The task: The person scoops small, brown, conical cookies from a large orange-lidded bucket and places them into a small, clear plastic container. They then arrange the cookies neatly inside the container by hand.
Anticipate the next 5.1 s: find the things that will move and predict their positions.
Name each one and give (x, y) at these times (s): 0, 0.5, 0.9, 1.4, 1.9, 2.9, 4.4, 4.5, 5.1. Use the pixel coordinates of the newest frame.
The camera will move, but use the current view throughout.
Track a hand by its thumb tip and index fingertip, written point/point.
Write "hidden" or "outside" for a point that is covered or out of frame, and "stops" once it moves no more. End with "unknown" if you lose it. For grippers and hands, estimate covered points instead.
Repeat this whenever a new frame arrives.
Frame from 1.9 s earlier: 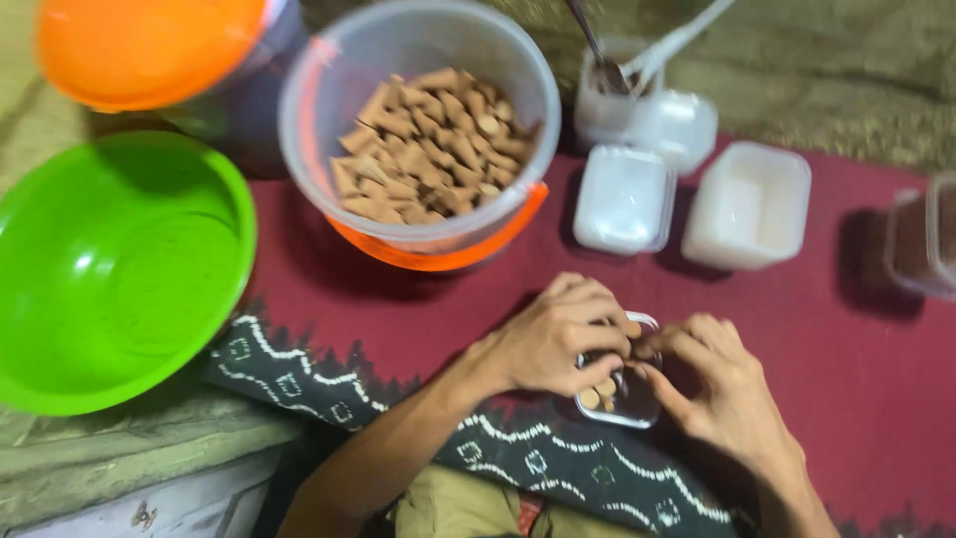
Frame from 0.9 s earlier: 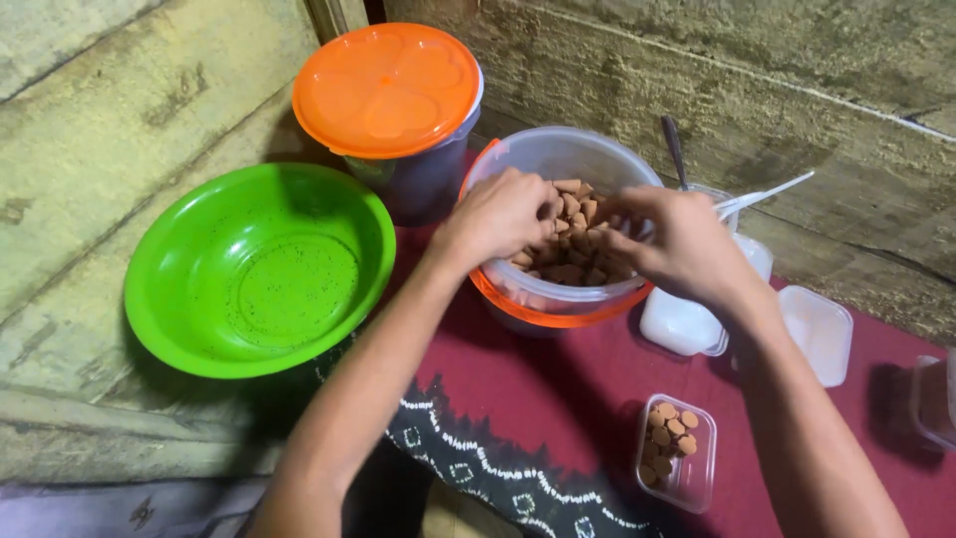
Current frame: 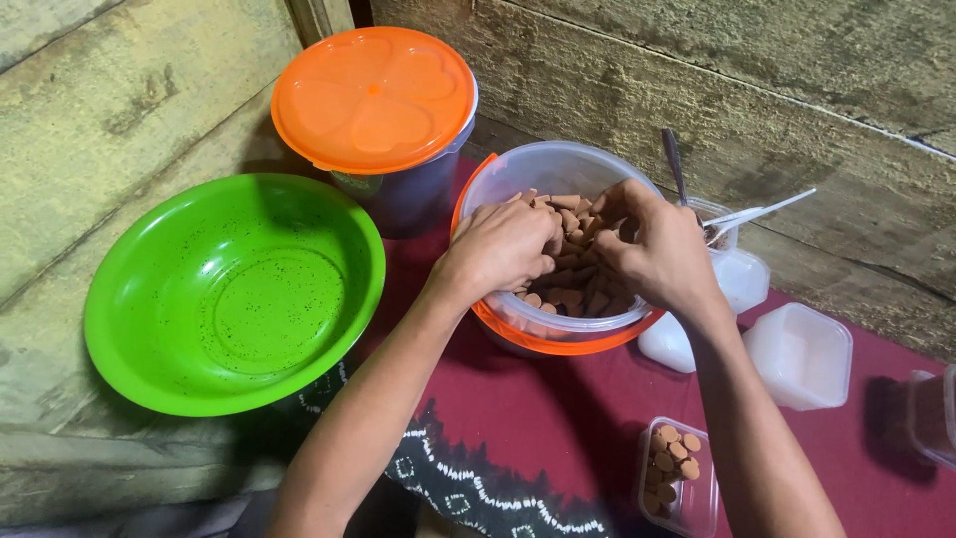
left hand: (555, 262)/(552, 251) (545, 275)/(546, 256) (538, 238)/(544, 241) (513, 225)/(525, 217) (555, 263)/(553, 244) (540, 265)/(533, 263) (546, 285)/(542, 256) (547, 282)/(540, 265) (568, 231)/(562, 211)
right hand: (599, 238)/(596, 211) (598, 234)/(598, 207) (596, 233)/(597, 206) (600, 238)/(596, 213) (598, 235)/(595, 210) (603, 227)/(601, 215) (619, 234)/(604, 212) (618, 235)/(603, 212) (601, 228)/(598, 206)

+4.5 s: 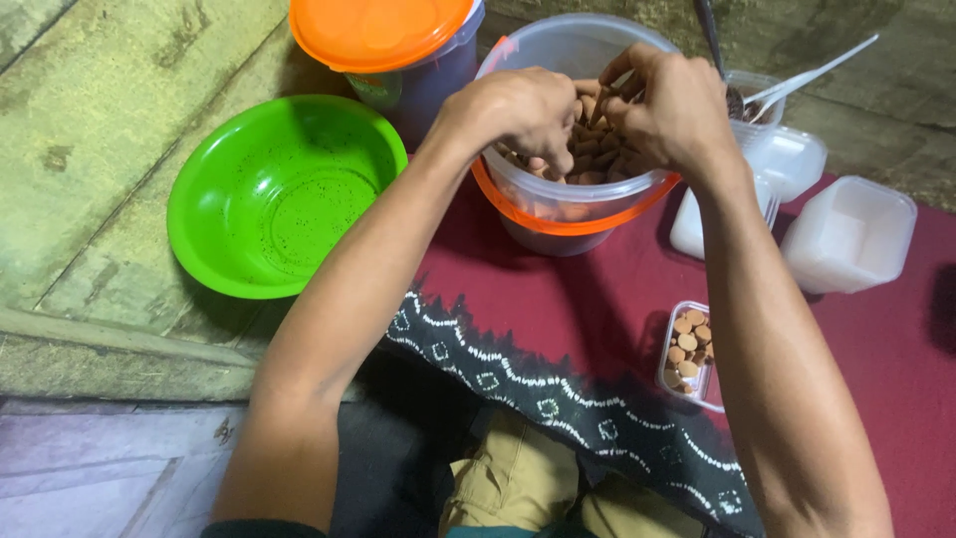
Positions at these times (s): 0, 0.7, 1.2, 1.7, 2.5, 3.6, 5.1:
small brown conical cookie: hidden hidden hidden hidden (721, 296) (724, 355) (720, 332)
small brown conical cookie: hidden hidden hidden hidden (776, 371) (751, 364) (724, 354)
left hand: (558, 172)/(552, 157) (567, 106)/(562, 87) (561, 114)/(565, 96) (649, 174)/(655, 161) (726, 306)/(728, 293) (727, 361)/(723, 355) (723, 333)/(720, 329)
right hand: (622, 106)/(607, 85) (608, 105)/(605, 83) (603, 101)/(605, 81) (734, 159)/(749, 127) (786, 381)/(780, 353) (743, 368)/(748, 355) (718, 376)/(733, 358)

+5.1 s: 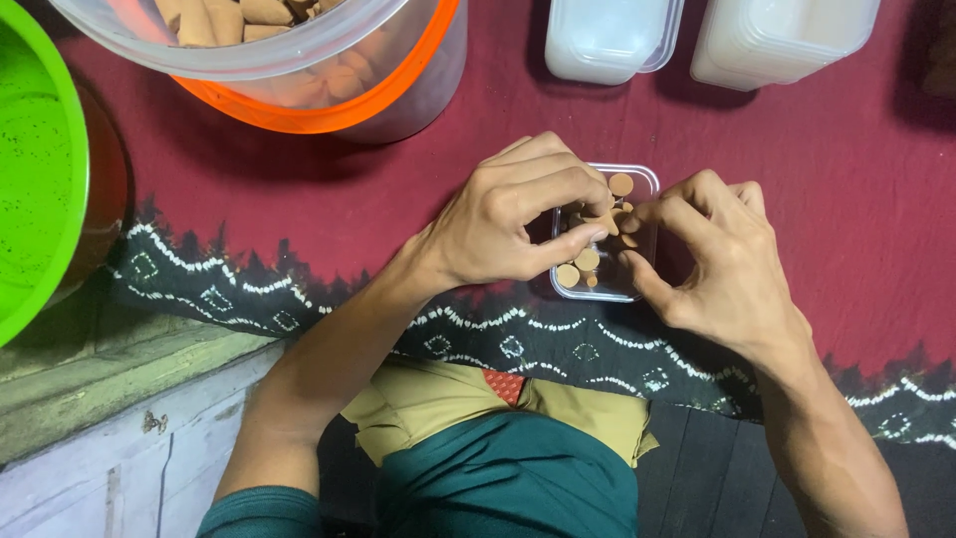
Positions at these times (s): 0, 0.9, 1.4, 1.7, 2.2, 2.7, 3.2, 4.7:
small brown conical cookie: (605, 223) (622, 220) (614, 260) (618, 255) (610, 254) (616, 243) (614, 247) (615, 236)
left hand: (610, 221)/(603, 220) (620, 217)/(613, 210) (616, 207)/(607, 202) (612, 213)/(608, 208) (593, 272)/(581, 264) (595, 263)/(591, 256) (592, 263)/(592, 258) (595, 260)/(598, 252)
right hand: (623, 255)/(640, 227) (637, 235)/(642, 232) (644, 246)/(650, 244) (646, 242)/(655, 241) (625, 251)/(637, 246) (616, 252)/(624, 239) (611, 264)/(620, 245) (614, 249)/(618, 232)

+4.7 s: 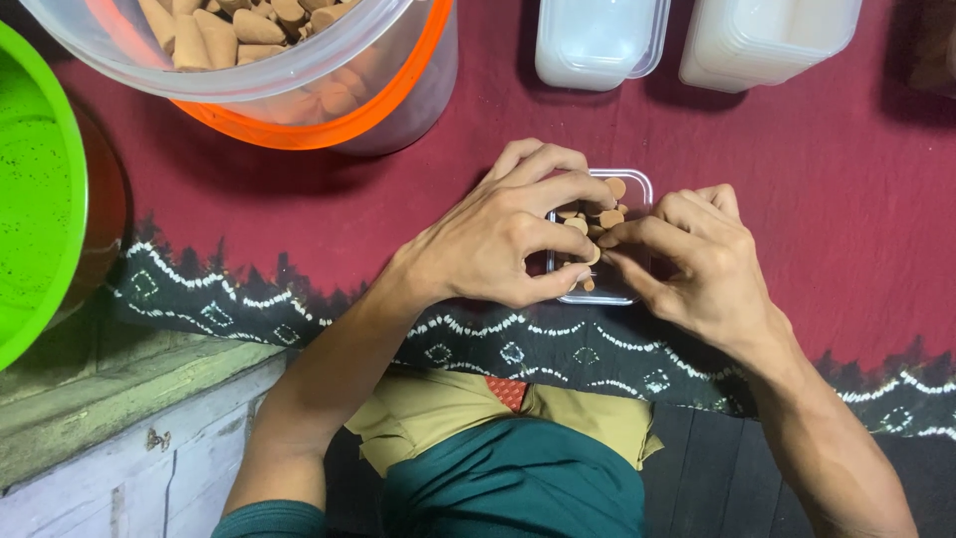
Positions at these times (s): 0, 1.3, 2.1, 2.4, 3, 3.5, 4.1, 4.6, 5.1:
left hand: (589, 265)/(591, 258) (561, 172)/(569, 160) (567, 177)/(570, 168) (564, 173)/(566, 170) (578, 185)/(576, 160) (545, 267)/(559, 240) outside outside outside
right hand: (608, 253)/(611, 236) (657, 209)/(664, 189) (662, 213)/(668, 185) (671, 208)/(674, 180) (705, 207)/(700, 171) (710, 162)/(710, 148) outside outside outside

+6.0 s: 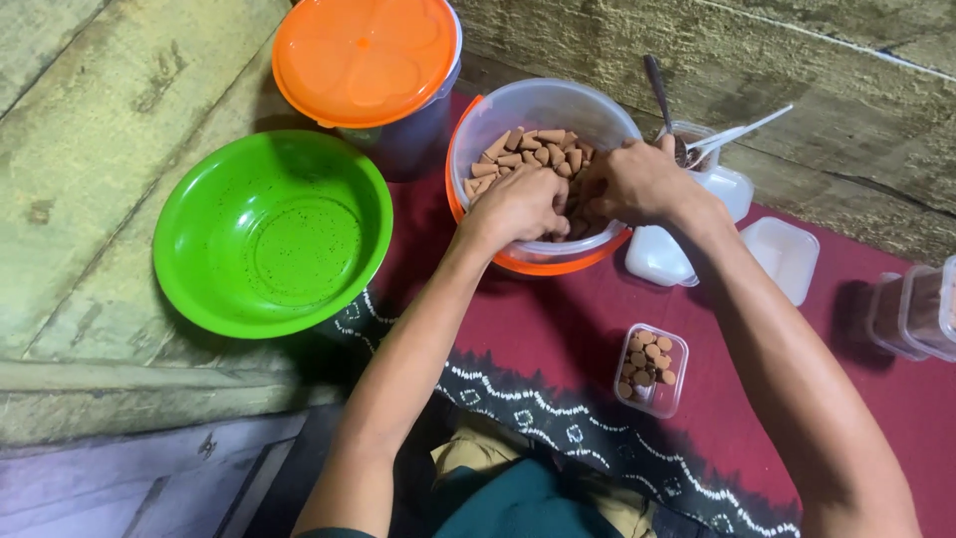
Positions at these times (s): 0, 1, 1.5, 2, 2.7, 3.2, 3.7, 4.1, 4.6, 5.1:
small brown conical cookie: hidden hidden hidden (639, 302) (633, 415) (633, 423) (647, 395) (658, 394) (670, 384) (663, 369)
small brown conical cookie: hidden hidden hidden (622, 232) (672, 427) (684, 430) (687, 417) (716, 420) (698, 402) (710, 396)
left hand: (565, 229)/(552, 229) (538, 184)/(554, 178) (554, 199)/(558, 195) (616, 292)/(634, 301) (622, 421)/(629, 406) (620, 429)/(623, 414) (640, 408)/(641, 391) (649, 406)/(648, 390) (658, 395)/(661, 379) (654, 372)/(661, 358)
right hand: (589, 204)/(594, 202) (586, 181)/(587, 171) (594, 177)/(594, 171) (633, 222)/(630, 214) (685, 447)/(690, 439) (700, 453)/(703, 441) (702, 443)/(704, 429) (723, 438)/(731, 432) (709, 410)/(715, 406) (723, 401)/(724, 396)

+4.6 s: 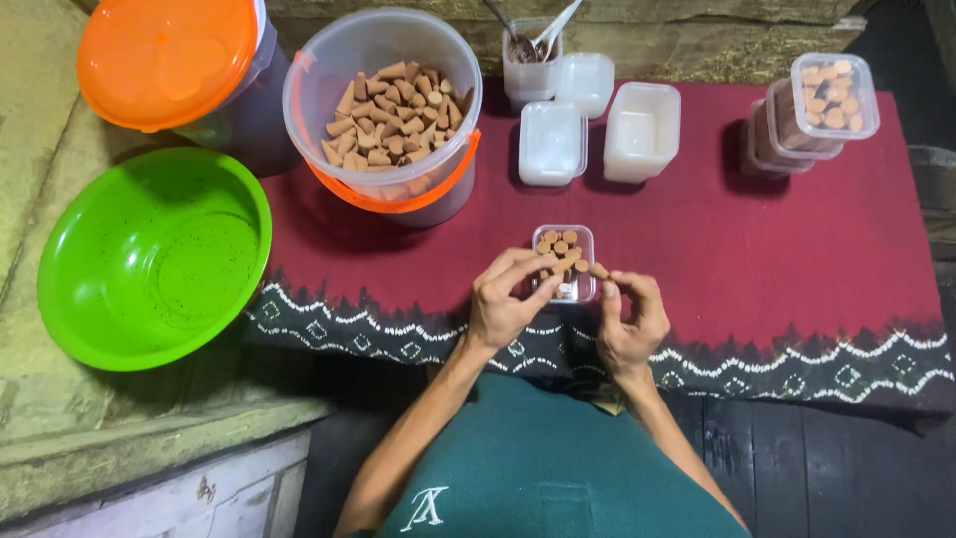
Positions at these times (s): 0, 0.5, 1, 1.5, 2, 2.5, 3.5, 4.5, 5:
small brown conical cookie: (565, 263) (554, 251) (561, 251) (565, 269) (565, 266) (566, 271) (556, 262) (544, 263) (542, 266)
small brown conical cookie: (600, 272) (609, 263) (594, 257) (588, 280) (586, 280) (583, 275) (571, 283) (605, 279) (589, 287)
left hand: (559, 277)/(555, 261) (549, 257)/(548, 241) (555, 257)/(554, 238) (559, 273)/(563, 256) (558, 270)/(561, 255) (562, 273)/(569, 259) (548, 266)/(552, 249) (538, 270)/(540, 252) (534, 272)/(537, 254)
right hand: (611, 276)/(616, 270) (621, 262)/(621, 258) (609, 254)/(613, 249) (601, 276)/(605, 269) (596, 278)/(598, 271) (592, 276)/(592, 269) (578, 283)/(576, 277) (626, 266)/(626, 259) (583, 294)/(586, 279)

